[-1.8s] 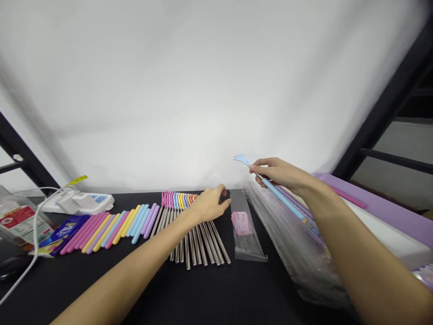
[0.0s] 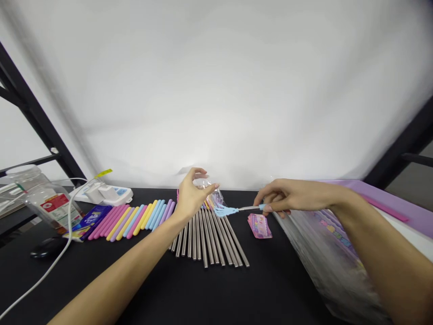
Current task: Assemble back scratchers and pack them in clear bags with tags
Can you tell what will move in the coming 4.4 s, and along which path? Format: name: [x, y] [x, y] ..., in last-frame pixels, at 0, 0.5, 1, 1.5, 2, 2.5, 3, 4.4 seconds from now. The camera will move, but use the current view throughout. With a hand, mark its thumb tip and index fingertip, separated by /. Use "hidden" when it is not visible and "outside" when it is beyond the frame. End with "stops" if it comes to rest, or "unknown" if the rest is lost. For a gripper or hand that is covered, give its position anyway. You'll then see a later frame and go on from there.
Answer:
light blue back scratcher: [262, 208] [258, 190] [228, 186] [220, 182] [227, 184] [226, 188] [236, 203] [251, 267]
long clear plastic bag: [202, 184] [205, 186] [195, 175] [215, 179] [221, 183] [224, 187] [235, 203] [255, 267]
left hand: [219, 184]/[207, 174] [222, 179]/[212, 173] [222, 178]/[213, 171] [238, 187]/[231, 181] [243, 189]/[231, 191] [248, 208]/[232, 181] [221, 181]/[207, 170] [247, 210]/[239, 193]
right hand: [265, 211]/[257, 210] [258, 195]/[253, 190] [267, 201]/[259, 194] [245, 200]/[248, 192] [247, 194]/[249, 192] [247, 207]/[252, 204] [263, 227]/[268, 219] [260, 212]/[261, 201]

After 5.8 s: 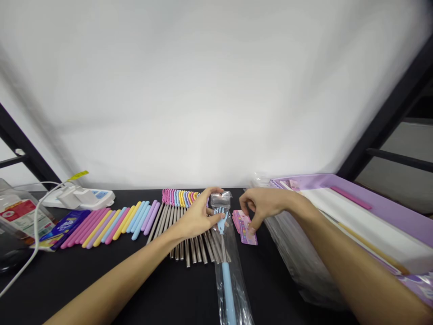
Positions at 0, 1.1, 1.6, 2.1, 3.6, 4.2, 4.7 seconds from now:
light blue back scratcher: [226, 267] [225, 269] [226, 269] [223, 268] [228, 260] [234, 235] [345, 202]
long clear plastic bag: [229, 265] [228, 266] [229, 267] [226, 266] [231, 260] [237, 236] [341, 200]
pink paper tag: [248, 231] [226, 187] [237, 205] [234, 186] [222, 189] [212, 173] [295, 157]
left hand: [226, 216]/[223, 193] [228, 216]/[222, 183] [228, 215]/[221, 182] [229, 214]/[226, 202] [227, 206]/[216, 175] [221, 187]/[212, 178] [290, 190]/[289, 187]
right hand: [252, 236]/[249, 216] [227, 192]/[227, 192] [230, 203]/[228, 204] [229, 182]/[230, 185] [226, 185]/[229, 181] [221, 190]/[232, 185] [322, 192]/[318, 181]

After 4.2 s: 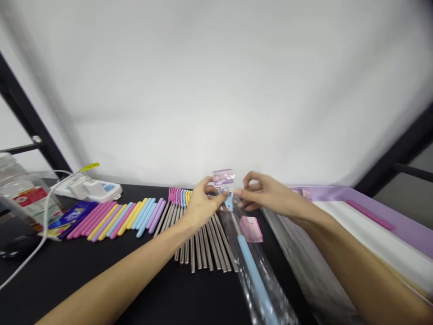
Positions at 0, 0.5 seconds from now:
light blue back scratcher: [244, 244] [364, 220]
long clear plastic bag: [247, 246] [361, 217]
pink paper tag: [223, 176] [310, 166]
left hand: [232, 191]/[222, 180] [306, 201]/[303, 198]
right hand: [233, 195]/[243, 190] [339, 206]/[334, 194]

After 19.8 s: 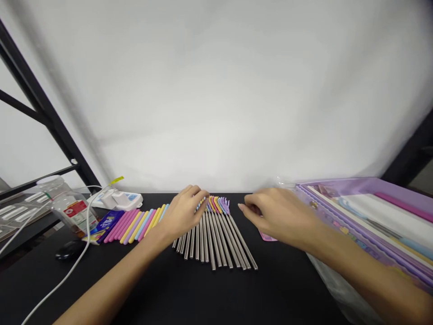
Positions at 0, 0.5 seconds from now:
left hand: [207, 200]/[210, 200] [177, 201]/[182, 203]
right hand: [246, 205]/[265, 220] [239, 222]/[235, 216]

